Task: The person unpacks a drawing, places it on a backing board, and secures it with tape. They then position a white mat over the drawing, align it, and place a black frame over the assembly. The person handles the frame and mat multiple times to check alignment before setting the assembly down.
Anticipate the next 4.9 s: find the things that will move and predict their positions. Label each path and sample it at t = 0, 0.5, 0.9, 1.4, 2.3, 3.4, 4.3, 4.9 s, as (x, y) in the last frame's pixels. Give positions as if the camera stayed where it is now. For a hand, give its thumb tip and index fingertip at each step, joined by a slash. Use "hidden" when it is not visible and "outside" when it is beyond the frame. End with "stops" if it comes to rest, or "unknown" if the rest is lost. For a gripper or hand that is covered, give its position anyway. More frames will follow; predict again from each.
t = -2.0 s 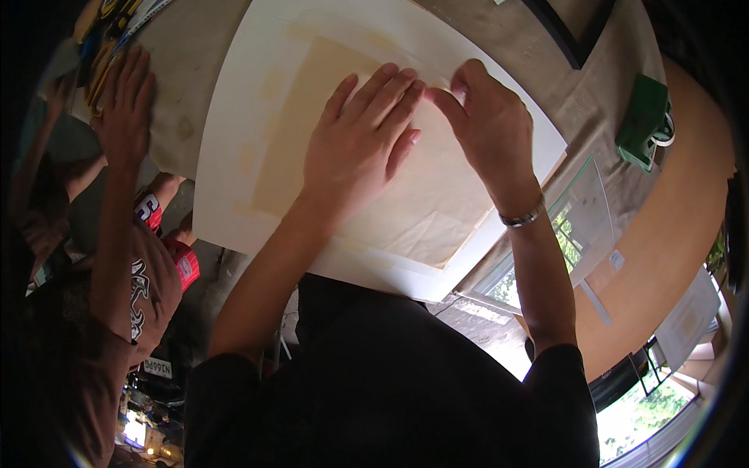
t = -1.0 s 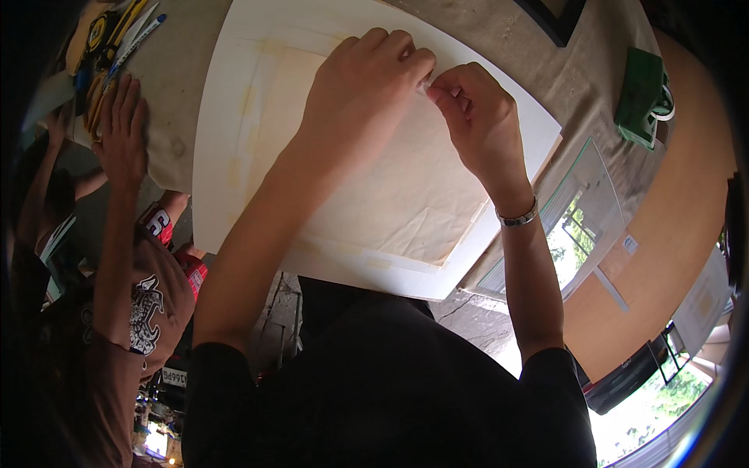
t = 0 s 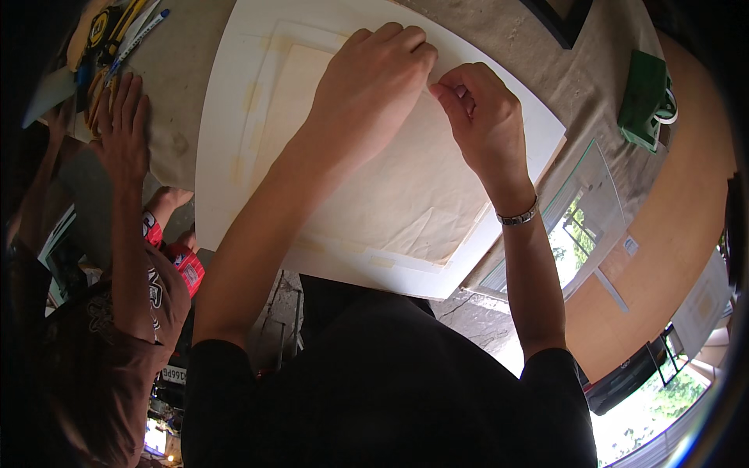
drawing in wide white mat: (377, 170) (377, 170) (377, 170) (377, 170) (387, 175) (695, 256) (379, 168) (380, 166)
left hand: (408, 77)/(410, 74) (411, 63)/(422, 44) (411, 60)/(420, 46) (399, 63)/(408, 32) (205, 142)/(199, 129) (91, 38)/(114, 19) (219, 108)/(219, 89) (228, 235)/(202, 197)
right hand: (436, 89)/(448, 88) (417, 79)/(437, 69) (414, 74)/(439, 69) (478, 92)/(499, 96) (479, 209)/(499, 203) (642, 295)/(628, 278) (490, 221)/(498, 216) (434, 282)/(459, 271)

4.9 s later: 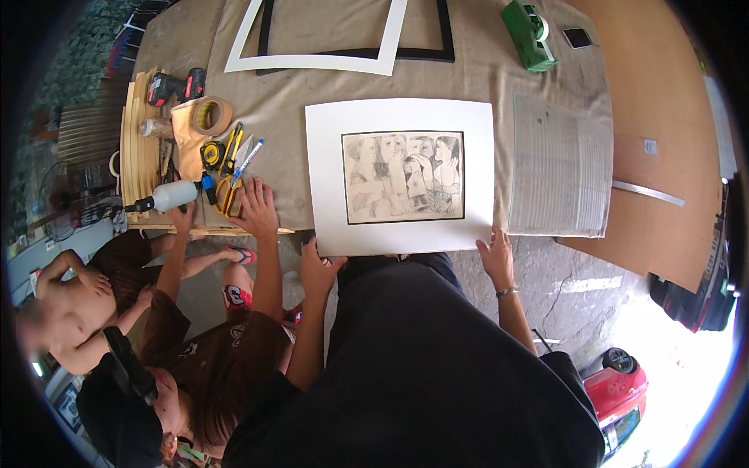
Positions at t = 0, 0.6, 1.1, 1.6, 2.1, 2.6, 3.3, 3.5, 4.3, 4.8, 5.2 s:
drawing in wide white mat: (404, 177) (402, 180) (403, 178) (401, 178) (407, 178) (401, 185) (402, 179) (394, 195) (402, 173) hidden hidden
brown backing board: hidden hidden hidden hidden hidden hidden hidden hidden hidden (545, 84) (557, 163)
left hand: (339, 255)/(317, 235) (330, 256)/(315, 239) (329, 255)/(314, 239) (310, 197)/(302, 193) (312, 193)/(309, 189) (303, 207)/(300, 204) (295, 209)/(291, 207) (298, 209)/(294, 206) (298, 197)/(293, 186) (323, 76)/(326, 68) (462, 130)/(458, 130)
right hand: (481, 242)/(495, 227) (478, 252)/(491, 233) (477, 250)/(489, 234) (495, 185)/(495, 183) (497, 184)/(498, 182) (494, 195)/(496, 191) (471, 169)/(464, 149) (487, 188)/(492, 176) (525, 181)/(525, 173) (662, 171)/(662, 166) (623, 189)/(622, 191)

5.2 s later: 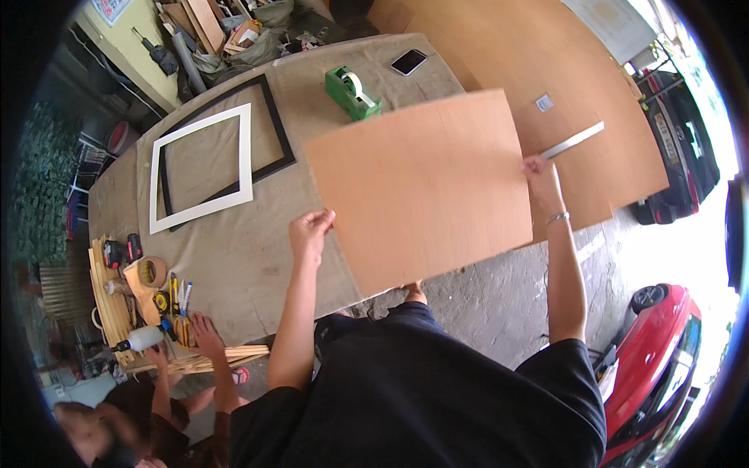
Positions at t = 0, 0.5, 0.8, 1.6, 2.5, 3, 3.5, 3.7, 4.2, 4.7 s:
brown backing board: (424, 191) (441, 203) (438, 194) (436, 190) (437, 195) (452, 194) (441, 212) (409, 250) (391, 254) (348, 173)
left hand: (332, 212)/(330, 213) (371, 226)/(367, 228) (369, 216)/(364, 220) (374, 205)/(372, 212) (358, 223)/(356, 228) (392, 224)/(388, 226) (371, 256)/(372, 258) (331, 301)/(335, 300) (282, 301)/(288, 291) (263, 257)/(258, 254)
right hand: (521, 165)/(522, 167) (502, 181)/(503, 180) (496, 171)/(497, 170) (495, 168)/(490, 172) (489, 174)/(489, 175) (509, 174)/(505, 177) (507, 182)/(501, 180) (488, 205)/(481, 202) (477, 192)/(473, 189) (452, 147)/(449, 147)

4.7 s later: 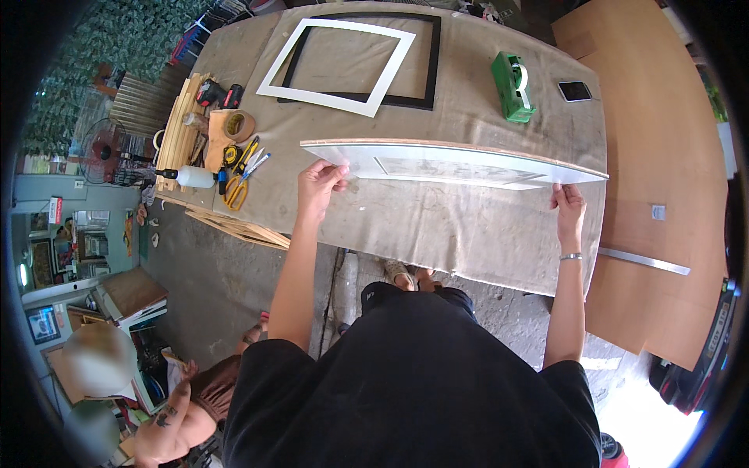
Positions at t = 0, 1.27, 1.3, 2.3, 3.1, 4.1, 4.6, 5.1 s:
drawing in wide white mat: (456, 168) (445, 218) stops
left hand: (343, 170)/(340, 165) (360, 256)/(343, 239) (362, 265)/(345, 245) (366, 270)/(352, 254) (370, 224)/(354, 220) (384, 270)/(393, 269) (330, 199)/(330, 197) (359, 95)/(361, 96)
right hand: (553, 183)/(551, 181) (515, 285)/(526, 279) (510, 292)/(524, 284) (508, 297)/(517, 293) (524, 253)/(526, 249) (447, 152)/(442, 142) (444, 113)/(450, 110) (441, 97)/(457, 95)

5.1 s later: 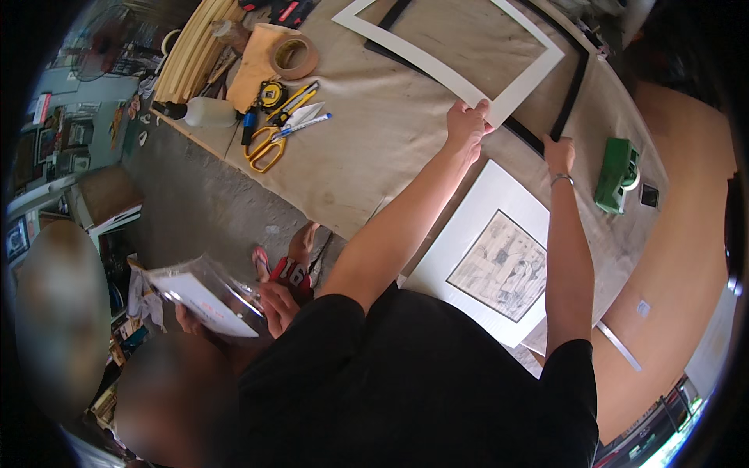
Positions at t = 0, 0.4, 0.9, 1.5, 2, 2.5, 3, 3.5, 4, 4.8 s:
black picture frame: (486, 58) (509, 36) (697, 189) (606, 352) (514, 289) (511, 282) (512, 280) (509, 276) (506, 270) (512, 285)
narrow white mat border: (451, 41) (422, 7) (427, 28) (439, 38) stops
left hand: (480, 98)/(477, 97) (436, 52)/(439, 52) (461, 92)/(459, 101) (492, 297)/(492, 255) (419, 264)/(407, 251) (418, 254)/(407, 241) (421, 253)/(407, 238) (420, 254)/(401, 241) (396, 278)/(382, 268) (408, 271)/(412, 264)
right hand: (542, 130)/(556, 135) (612, 116)/(600, 119) (710, 337)/(706, 319) (583, 384)/(581, 377) (526, 338)/(527, 341) (521, 334)/(527, 335) (523, 334)/(529, 336) (517, 335)/(521, 340) (513, 340)/(509, 336) (527, 342)/(525, 334)

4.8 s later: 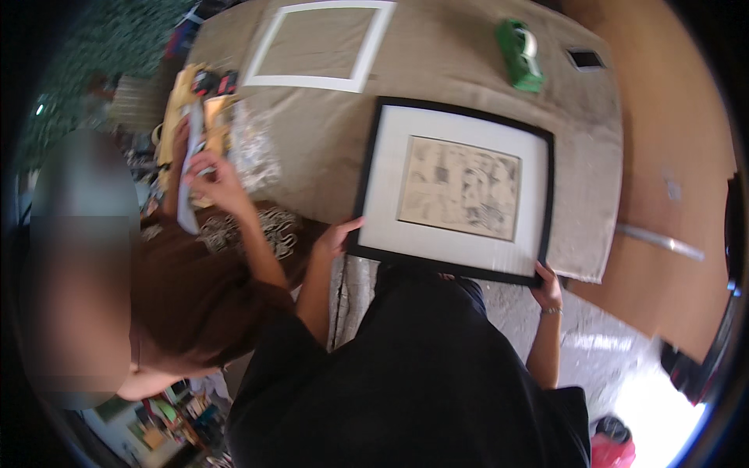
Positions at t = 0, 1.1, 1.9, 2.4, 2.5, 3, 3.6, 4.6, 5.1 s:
drawing in wide white mat: (460, 188) (492, 187) (490, 194) (482, 193) (481, 197) (474, 218) stops
clear glass pane: (460, 188) (492, 181) (491, 186) (482, 187) (482, 191) (474, 215) stops
black picture frame: (456, 187) (486, 168) (481, 168) (477, 173) (476, 182) (472, 213) (482, 226) (474, 208) (418, 75)
left hand: (363, 218)/(371, 215) (359, 181)/(372, 170) (346, 195)/(354, 185) (361, 176)/(368, 162) (370, 172)/(376, 164) (392, 190)/(386, 195) (413, 161)/(386, 148) (388, 211)/(375, 201) (316, 93)/(305, 83)
right hand: (538, 262)/(533, 256) (590, 230)/(581, 221) (587, 216)/(574, 202) (578, 219)/(565, 213) (571, 225)/(557, 222) (561, 245)/(550, 253) (568, 249)/(562, 265) (564, 250)/(567, 263) (517, 89)/(534, 78)

